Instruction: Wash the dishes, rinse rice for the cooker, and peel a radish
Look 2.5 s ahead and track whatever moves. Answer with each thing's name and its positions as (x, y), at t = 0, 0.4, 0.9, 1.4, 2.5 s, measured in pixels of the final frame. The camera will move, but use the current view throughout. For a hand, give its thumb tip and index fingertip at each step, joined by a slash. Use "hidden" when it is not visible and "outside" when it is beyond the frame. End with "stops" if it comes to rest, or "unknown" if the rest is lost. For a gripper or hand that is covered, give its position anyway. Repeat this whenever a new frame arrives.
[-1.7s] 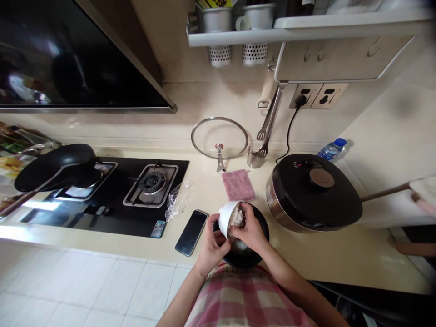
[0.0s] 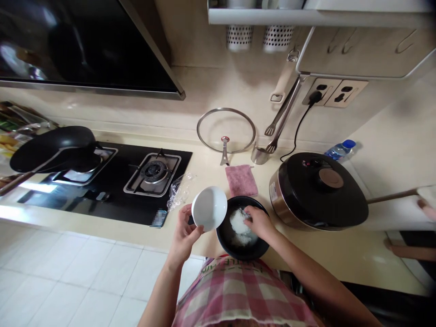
small white bowl: (209, 208) (214, 210) (232, 209) (239, 209) (238, 209)
left hand: (203, 223)/(194, 207) (206, 224)/(198, 206) (228, 228)/(220, 207) (235, 229)/(228, 205) (232, 228)/(225, 204)
right hand: (247, 220)/(245, 211) (256, 227)/(250, 232) (241, 221)/(233, 214) (249, 222)/(240, 216) (249, 222)/(244, 218)

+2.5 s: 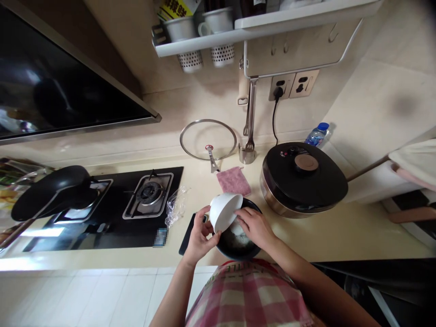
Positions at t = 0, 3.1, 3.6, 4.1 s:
small white bowl: (225, 212) (212, 191) stops
lump of white rice: (237, 228) (311, 160) (304, 168) (300, 174)
black inner cooker pot: (240, 231) (311, 162) (306, 170) (300, 177)
black cooker lid: (305, 174) hidden hidden (371, 172)
left hand: (220, 231)/(210, 210) (292, 164)/(280, 152) (290, 167)/(280, 154) (279, 163)/(272, 158)

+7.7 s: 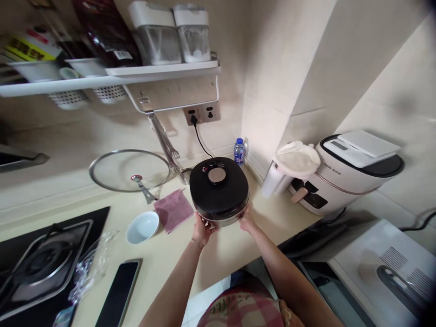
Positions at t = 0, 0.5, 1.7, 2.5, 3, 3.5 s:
pink cloth: (174, 210) (174, 210) (174, 210) (174, 210) (174, 210) (186, 219)
left hand: (197, 212)/(208, 210) (178, 287)/(181, 277) (174, 296)/(175, 285) outside outside outside

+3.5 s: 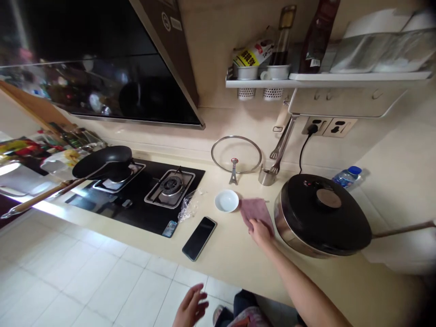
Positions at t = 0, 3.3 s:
small white bowl: (227, 201) (224, 213)
pink cloth: (256, 214) (387, 298)
clear plastic wrap: (189, 206) (325, 287)
left hand: (205, 279)/(205, 278) (220, 225)/(221, 219)
right hand: (252, 230)/(249, 224) (339, 285)/(332, 281)

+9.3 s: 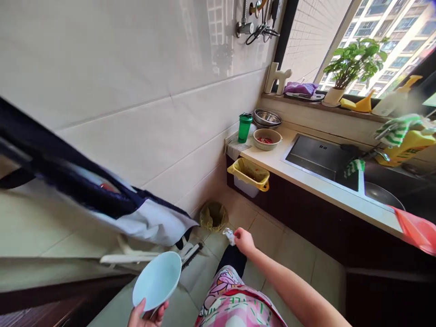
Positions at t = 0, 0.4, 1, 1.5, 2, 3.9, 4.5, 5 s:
small white bowl: (157, 281) (226, 223) (295, 165) (346, 155) (354, 151) (361, 148) (361, 151) (355, 157)
clear plastic wrap: (230, 235) (226, 182) hidden hidden hidden hidden hidden hidden
right hand: (238, 240)/(235, 237) (234, 188)/(231, 187) (332, 175)/(326, 176) (383, 156)/(379, 153) (382, 154)/(378, 150) (355, 149)/(352, 150) (355, 154)/(350, 152) (353, 161)/(348, 158)

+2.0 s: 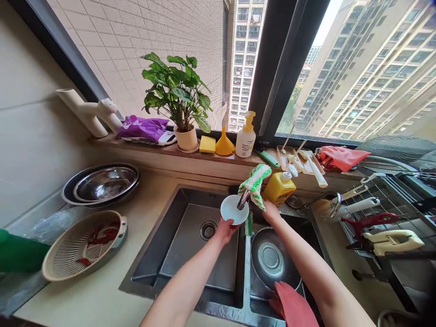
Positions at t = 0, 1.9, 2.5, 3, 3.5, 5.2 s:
small white bowl: (234, 210) (235, 213) (236, 216) (234, 224) (219, 219) (236, 218)
green and white striped dishcloth: (249, 225) hidden (229, 233) (233, 231) (238, 228) (243, 241)
left hand: (235, 220)/(228, 209) (234, 207)/(234, 203) (228, 210)/(231, 205) (233, 213)/(235, 209) (212, 220)/(211, 212) (233, 222)/(231, 215)
right hand: (260, 205)/(257, 196) (232, 210)/(230, 210) (228, 228)/(224, 225) (235, 226)/(231, 221) (245, 224)/(246, 223) (243, 219)/(243, 213)

